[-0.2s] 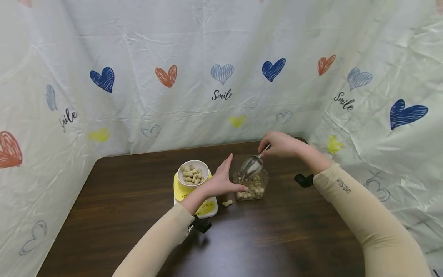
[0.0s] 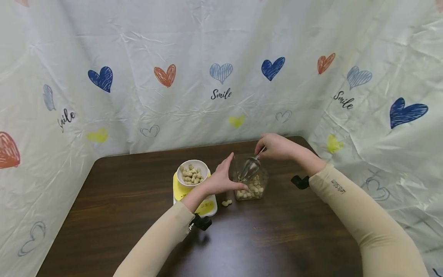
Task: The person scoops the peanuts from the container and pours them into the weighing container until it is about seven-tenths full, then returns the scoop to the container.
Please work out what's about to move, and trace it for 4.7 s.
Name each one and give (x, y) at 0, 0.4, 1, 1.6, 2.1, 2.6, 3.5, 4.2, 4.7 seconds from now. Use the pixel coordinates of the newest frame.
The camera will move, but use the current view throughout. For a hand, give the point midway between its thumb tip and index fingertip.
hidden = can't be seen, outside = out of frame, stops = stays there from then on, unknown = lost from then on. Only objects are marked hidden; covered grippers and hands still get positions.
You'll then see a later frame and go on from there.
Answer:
metal scoop: (251, 167) (249, 173) (251, 174) (251, 169) (254, 165) (254, 166) (255, 165) (255, 162) (257, 159)
scoopful of peanuts: hidden hidden hidden (243, 178) (243, 177) (243, 177) (243, 176) (244, 173) (244, 169)
right hand: (263, 157) (258, 166) (261, 164) (267, 157) (269, 153) (269, 155) (271, 155) (271, 153) (274, 151)

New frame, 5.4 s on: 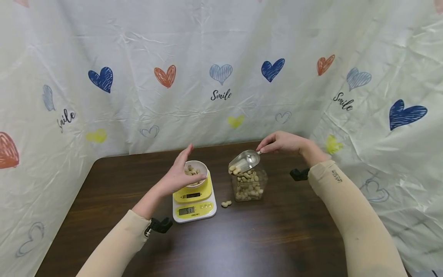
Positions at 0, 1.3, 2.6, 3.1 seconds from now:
metal scoop: (248, 160) (216, 153) (227, 145) (252, 144)
scoopful of peanuts: (235, 169) (201, 162) hidden hidden
left hand: (204, 159) (193, 175) stops
right hand: (265, 151) (235, 145) (249, 137) (275, 136)

